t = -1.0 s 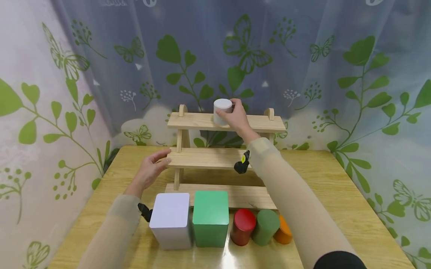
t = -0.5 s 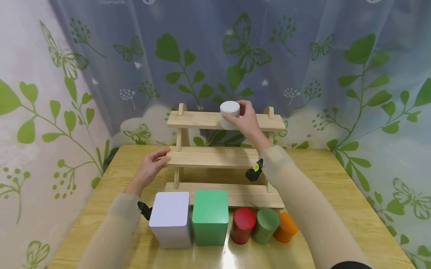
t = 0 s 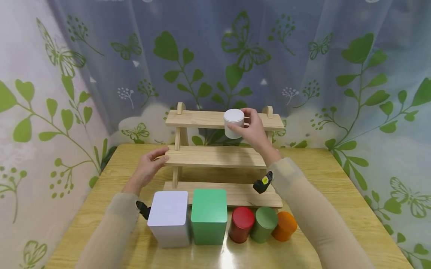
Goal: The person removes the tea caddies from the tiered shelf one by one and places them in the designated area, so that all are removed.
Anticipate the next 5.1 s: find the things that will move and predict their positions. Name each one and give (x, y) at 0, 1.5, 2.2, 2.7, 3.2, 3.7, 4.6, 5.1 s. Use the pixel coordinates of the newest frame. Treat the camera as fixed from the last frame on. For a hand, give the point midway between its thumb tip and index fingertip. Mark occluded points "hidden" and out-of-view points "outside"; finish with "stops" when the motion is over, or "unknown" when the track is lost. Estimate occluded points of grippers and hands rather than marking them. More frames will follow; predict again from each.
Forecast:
white cylindrical tea caddy: (234, 123) (251, 149) (267, 161) (282, 172) (298, 186) (308, 201) (308, 217) (309, 221)
right hand: (234, 118) (252, 144) (268, 155) (283, 166) (296, 180) (307, 193) (307, 207) (307, 212)

